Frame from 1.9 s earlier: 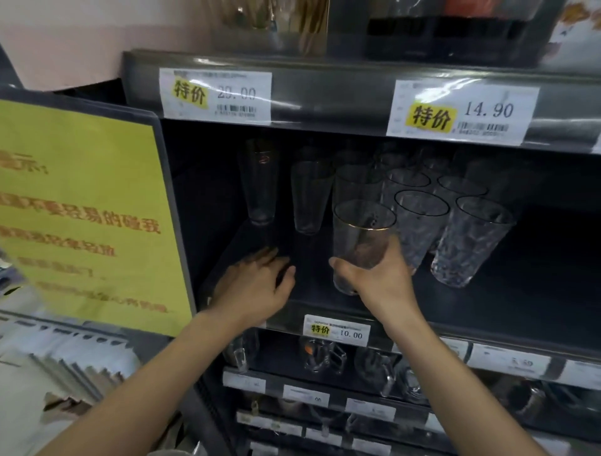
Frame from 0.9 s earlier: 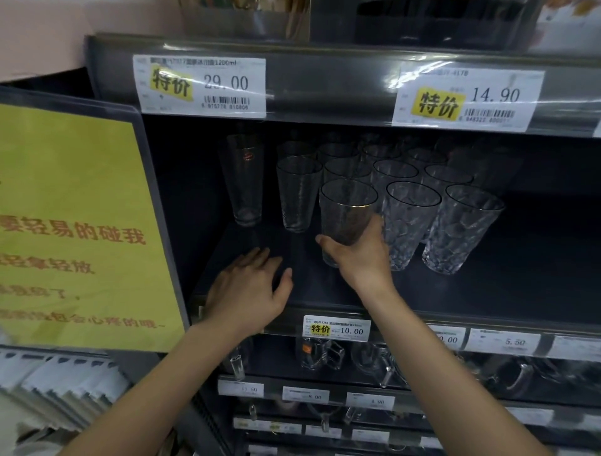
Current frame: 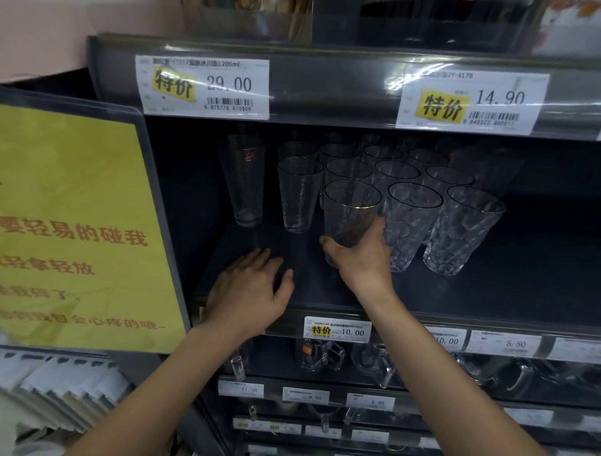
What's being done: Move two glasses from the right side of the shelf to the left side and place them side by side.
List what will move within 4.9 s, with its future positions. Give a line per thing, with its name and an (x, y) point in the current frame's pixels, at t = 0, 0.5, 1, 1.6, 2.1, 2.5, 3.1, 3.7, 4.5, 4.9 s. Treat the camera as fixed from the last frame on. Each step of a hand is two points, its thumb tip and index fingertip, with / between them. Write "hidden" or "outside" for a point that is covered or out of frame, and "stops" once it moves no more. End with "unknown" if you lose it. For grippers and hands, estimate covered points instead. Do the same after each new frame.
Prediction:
left hand: (291, 272)/(283, 252) (289, 268)/(283, 251) (354, 266)/(366, 263) outside outside outside outside outside outside outside
right hand: (322, 235)/(358, 218) (325, 237)/(358, 223) (442, 297)/(440, 282) outside outside outside outside outside outside outside

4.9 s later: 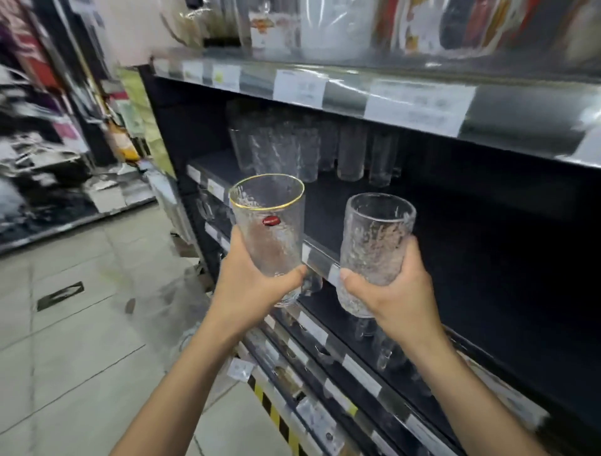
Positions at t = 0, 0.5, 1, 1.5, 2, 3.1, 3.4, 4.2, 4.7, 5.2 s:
tall gold-rimmed glass with red sticker: (271, 236) (98, 224) (80, 184) (122, 146) (168, 137) (200, 128) (204, 132) (210, 130) (215, 128) (217, 126)
straight textured glass: (374, 253) (183, 220) (138, 178) (162, 141) (185, 146) (239, 159) (265, 168) (289, 170) (306, 166) (313, 163)
left hand: (307, 270)/(273, 226) (135, 237)/(101, 218) (107, 198)/(80, 181) (141, 158)/(128, 146) (175, 157)/(173, 135) (207, 142)/(209, 133) (211, 146)/(210, 134) (217, 145)/(212, 131) (222, 142)/(219, 130) (226, 143)/(228, 135)
right hand: (340, 275)/(373, 244) (157, 238)/(186, 204) (121, 192)/(142, 170) (152, 154)/(166, 136) (183, 158)/(197, 146) (243, 167)/(259, 161) (264, 174)/(288, 172) (284, 172)/(318, 176) (300, 170)/(332, 174) (307, 169)/(336, 173)

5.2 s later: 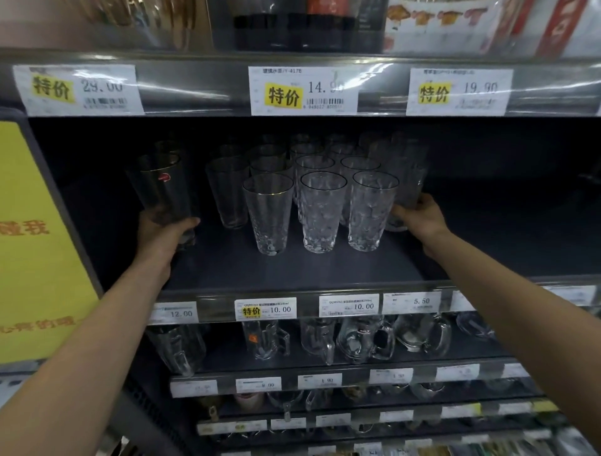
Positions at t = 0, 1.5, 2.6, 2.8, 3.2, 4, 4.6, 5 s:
straight textured glass: (406, 196) (402, 188) (402, 186) (395, 186) stops
left hand: (200, 221)/(186, 207) (193, 216)/(168, 208) (190, 225)/(178, 219) (208, 231)/(192, 229) (323, 258)/(331, 254) outside outside outside
right hand: (384, 206)/(405, 197) (379, 198)/(399, 190) (377, 208)/(403, 195) (394, 221)/(420, 205) (504, 263)/(507, 249) outside outside outside

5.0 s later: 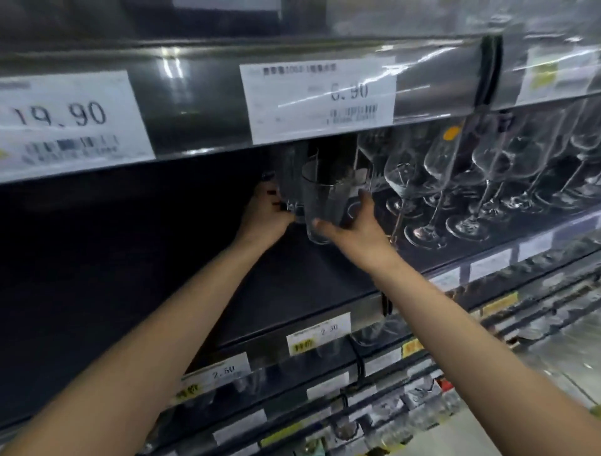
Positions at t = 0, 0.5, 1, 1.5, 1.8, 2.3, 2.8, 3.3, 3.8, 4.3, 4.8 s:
clear octagonal glass: (292, 183) (302, 179) (271, 216) (144, 290) outside hidden hidden hidden hidden hidden hidden
gold-rimmed hammered glass: (328, 199) (335, 198) (331, 208) (263, 239) (125, 301) outside hidden hidden hidden outside outside
left hand: (300, 212)/(286, 187) (325, 199)/(315, 192) (294, 220)/(264, 202) (190, 285)/(136, 275) outside unknown
right hand: (316, 224)/(351, 190) (314, 213)/(335, 190) (313, 227)/(332, 201) (237, 266)/(255, 227) (81, 362)/(106, 284) unknown

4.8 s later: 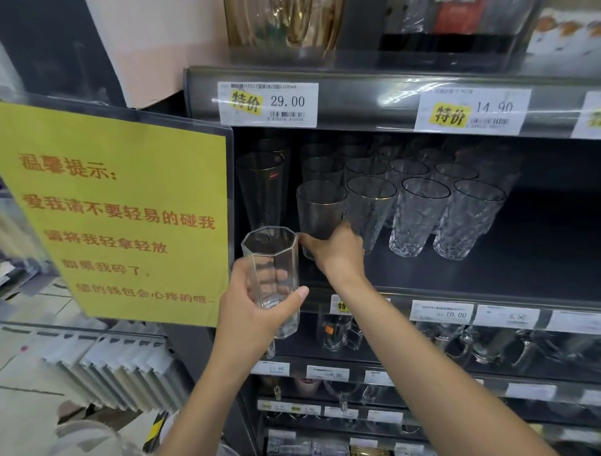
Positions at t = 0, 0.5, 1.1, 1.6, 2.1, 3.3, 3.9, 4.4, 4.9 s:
clear octagonal glass: (273, 280) (272, 286) (281, 281) (328, 277) (544, 267) (580, 221) (565, 210) (553, 198) (536, 190)
left hand: (308, 291)/(279, 262) (306, 295)/(280, 265) (313, 293)/(285, 262) (355, 291)/(327, 259) (545, 282)/(507, 251) (589, 231)/(540, 213) (560, 221)/(530, 225) (545, 206)/(530, 220) (529, 200)/(514, 215)
right hand: (298, 231)/(332, 230) (302, 230)/(331, 228) (303, 230)/(332, 224) (352, 235)/(357, 244) (562, 247)/(555, 246) (592, 259)/(575, 238) stops

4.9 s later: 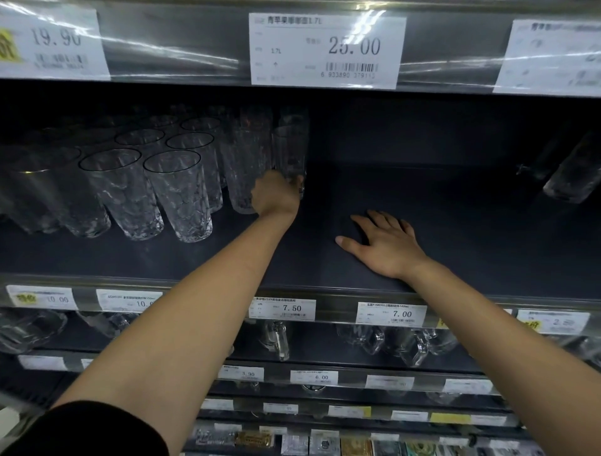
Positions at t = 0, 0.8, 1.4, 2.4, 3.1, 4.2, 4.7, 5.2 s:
clear octagonal glass: hidden hidden hidden (547, 157) (547, 157) (548, 163) (516, 168) (446, 199)
straight textured glass: (576, 169) (576, 169) (576, 169) (576, 169) (576, 169) (584, 169) (575, 183) (514, 199)
left hand: (300, 174)/(288, 191) (297, 175)/(283, 187) (298, 175)/(281, 185) (395, 182)/(404, 182) (571, 166)/(549, 163) (566, 168)/(540, 155) (527, 191)/(515, 165) (463, 229)/(445, 197)
right hand: (339, 237)/(352, 214) (339, 237)/(352, 214) (339, 236)/(352, 214) (471, 205)/(465, 212) outside (574, 170)/(590, 168) (561, 186)/(578, 180) (498, 219)/(507, 194)

